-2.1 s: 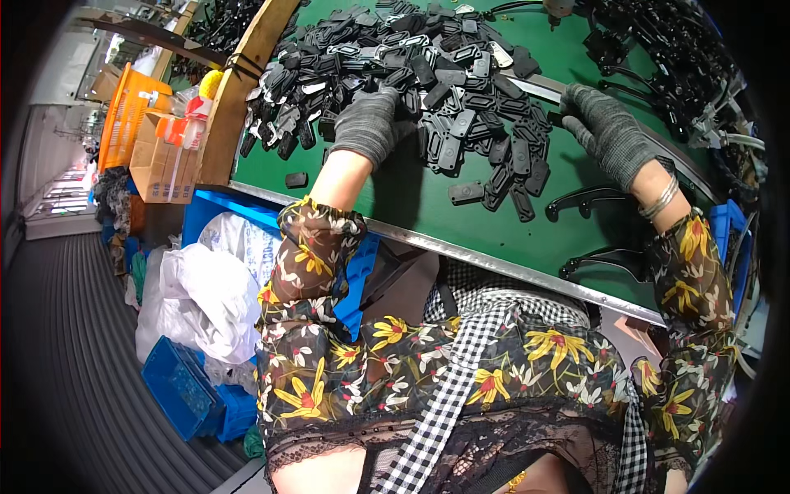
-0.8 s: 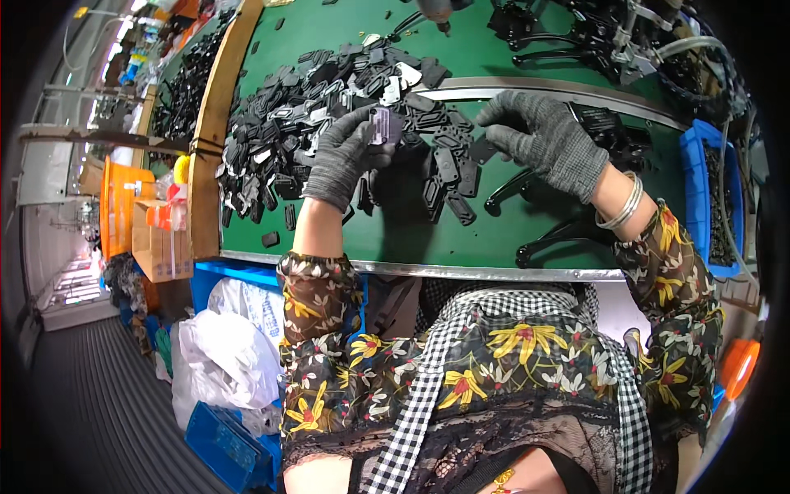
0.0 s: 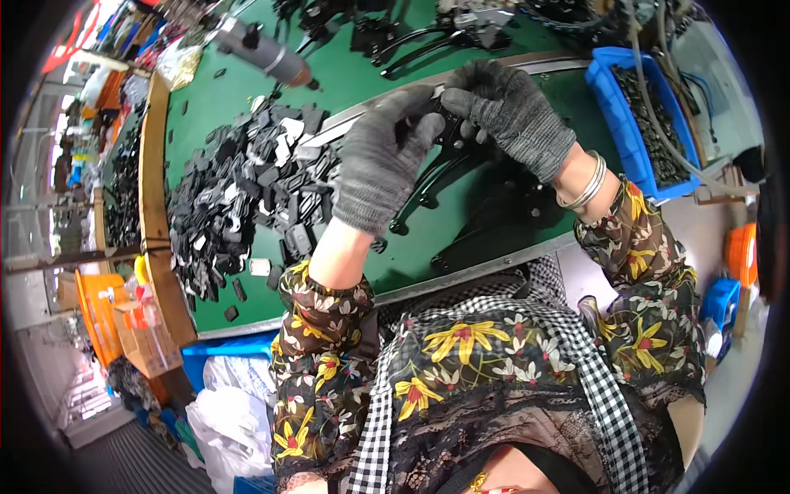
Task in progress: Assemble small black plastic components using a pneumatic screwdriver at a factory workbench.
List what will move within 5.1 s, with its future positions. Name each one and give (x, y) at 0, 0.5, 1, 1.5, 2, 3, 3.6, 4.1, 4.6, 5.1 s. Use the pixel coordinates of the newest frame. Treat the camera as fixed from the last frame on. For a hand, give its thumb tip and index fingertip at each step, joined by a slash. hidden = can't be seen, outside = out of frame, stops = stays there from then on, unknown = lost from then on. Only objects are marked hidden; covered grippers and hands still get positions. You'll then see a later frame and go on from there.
black reservoir cover with printed text: (441, 109) (496, 130) (541, 90) (513, 100) hidden hidden (524, 95) stops
black reservoir cover with printed text: hidden hidden hidden hidden hidden (381, 167) (440, 155) (466, 173) (497, 178) (513, 141)
black rubber gasket: hidden hidden hidden hidden hidden (359, 172) (440, 165) (465, 179) hidden hidden
left hand: (434, 118)/(433, 91) (473, 130)/(481, 129) (478, 151)/(469, 135) (471, 186)/(468, 168) (459, 210)/(451, 190) (362, 192)/(359, 179) (424, 153)/(425, 144) (438, 171)/(444, 153) (477, 179)/(472, 158) (484, 214)/(482, 190)
right hand: (443, 100)/(450, 100) (517, 124)/(511, 97) (551, 76)/(548, 66) (528, 88)/(527, 77) (392, 131)/(391, 114) (372, 152)/(374, 149) (443, 140)/(441, 135) (482, 191)/(480, 156) (515, 172)/(515, 156) (522, 123)/(518, 111)

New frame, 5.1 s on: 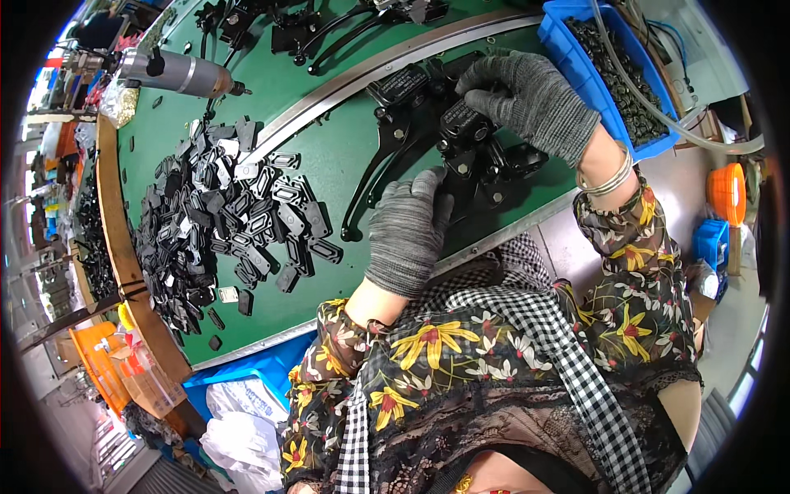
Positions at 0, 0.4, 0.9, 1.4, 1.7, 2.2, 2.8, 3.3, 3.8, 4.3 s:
black reservoir cover with printed text: (463, 117) (465, 135) hidden hidden hidden hidden hidden (451, 132) stops
black reservoir cover with printed text: hidden hidden hidden hidden (307, 181) (356, 167) (449, 156) (508, 157) (505, 161) (525, 147)
left hand: (444, 200)/(438, 174) (429, 207)/(428, 184) (419, 220)/(411, 199) (260, 281)/(247, 270) (242, 275)/(235, 262) (339, 181)/(334, 156) (419, 154)/(424, 142) (475, 198)/(467, 172) (508, 200)/(478, 147) (518, 176)/(493, 128)
right hand: (470, 97)/(464, 83) (481, 123)/(473, 108) (422, 120)/(415, 102) (331, 188)/(312, 167) (314, 183)/(305, 171) (354, 169)/(353, 162) (468, 144)/(463, 129) (531, 136)/(528, 123) (527, 149)/(533, 135) unknown

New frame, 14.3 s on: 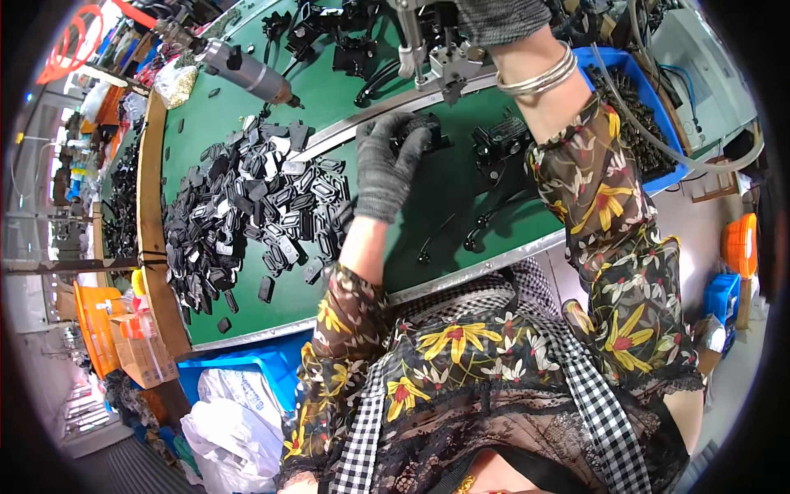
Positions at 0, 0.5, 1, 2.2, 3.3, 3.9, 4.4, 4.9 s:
black reservoir cover with printed text: hidden hidden hidden hidden (481, 124) (456, 128) (437, 140) hidden
black reservoir cover with printed text: (504, 133) hidden hidden hidden hidden (502, 120) (489, 147) hidden
black reservoir cover with printed text: hidden hidden hidden hidden hidden (505, 206) (488, 201) hidden
black brake lever assembly: (420, 138) (426, 150) (422, 149) (436, 142) (427, 130) (413, 126) (404, 135) (402, 147)
black brake lever assembly: hidden hidden hidden hidden (477, 141) (454, 144) (434, 159) (432, 158)
black brake lever assembly: (497, 153) (497, 153) (497, 153) hidden (530, 150) (494, 142) (477, 165) (471, 164)
black brake lever assembly: (525, 195) (525, 195) (525, 195) (525, 195) (533, 187) (492, 207) (475, 207) (452, 211)
yellow pneumatic screwdriver with metal feeder head: hidden hidden hidden (391, 92) outside stops
left hand: (420, 139)/(405, 120) (439, 158)/(420, 136) (434, 156)/(419, 138) (429, 155)/(413, 137) (468, 231)/(416, 169) (443, 208)/(423, 142) (404, 213)/(378, 173) (387, 221)/(373, 191)

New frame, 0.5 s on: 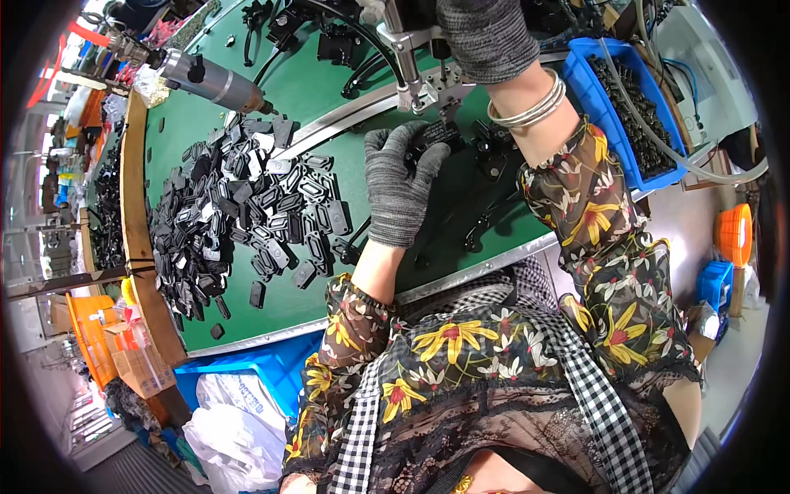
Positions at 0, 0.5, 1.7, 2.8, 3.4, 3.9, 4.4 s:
black reservoir cover with printed text: hidden hidden hidden (486, 117) (459, 120) (440, 132) hidden
black reservoir cover with printed text: hidden hidden hidden hidden (507, 113) (492, 140) hidden
black reservoir cover with printed text: hidden hidden hidden hidden (507, 200) (490, 195) hidden
black brake lever assembly: (428, 142) (424, 140) (439, 133) (429, 122) (415, 117) (405, 126) (403, 138)
black brake lever assembly: hidden hidden hidden (482, 134) (457, 136) (436, 151) (434, 150)
black brake lever assembly: (494, 151) (494, 151) hidden (536, 145) (498, 135) (479, 158) (475, 157)
black brake lever assembly: (516, 198) (516, 198) (516, 198) (536, 182) (494, 201) (476, 201) (453, 205)
yellow pneumatic screwdriver with metal feeder head: hidden hidden (402, 81) outside stops
left hand: (442, 150)/(423, 128) (437, 148)/(421, 130) (431, 147)/(415, 128) (469, 225)/(417, 161) (444, 201)/(426, 134) (403, 205)/(376, 164) (386, 214)/(371, 183)

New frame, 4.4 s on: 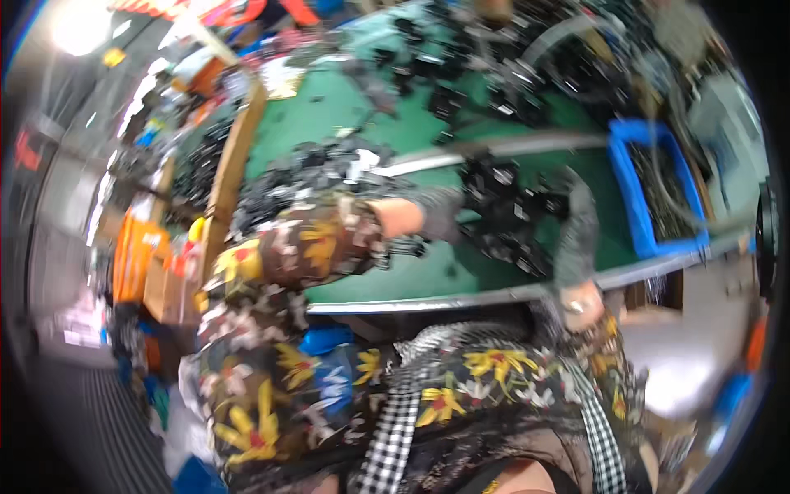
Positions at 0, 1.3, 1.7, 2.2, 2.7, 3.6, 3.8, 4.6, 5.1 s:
black brake lever assembly with open reservoir: hidden hidden hidden hidden (490, 167) (512, 162) (519, 169) (526, 169) (544, 169)
black brake lever assembly with open reservoir: hidden hidden hidden hidden (489, 186) (508, 193) (519, 203) (547, 205) (568, 204)
left hand: (456, 244)/(449, 217) (215, 115)/(210, 117) (455, 114)/(439, 81) (473, 118)/(466, 106) (473, 199)/(467, 197) (479, 192)/(477, 172) (482, 196)/(477, 199) (476, 195)/(491, 174) (477, 106)/(466, 90)
right hand: (574, 186)/(559, 169) (504, 294)/(502, 284) (479, 289)/(483, 266) (467, 278)/(466, 259) (500, 193)/(512, 164) (519, 205)/(528, 178) (525, 211)/(531, 185) (545, 218)/(552, 188) (558, 216)/(585, 178)

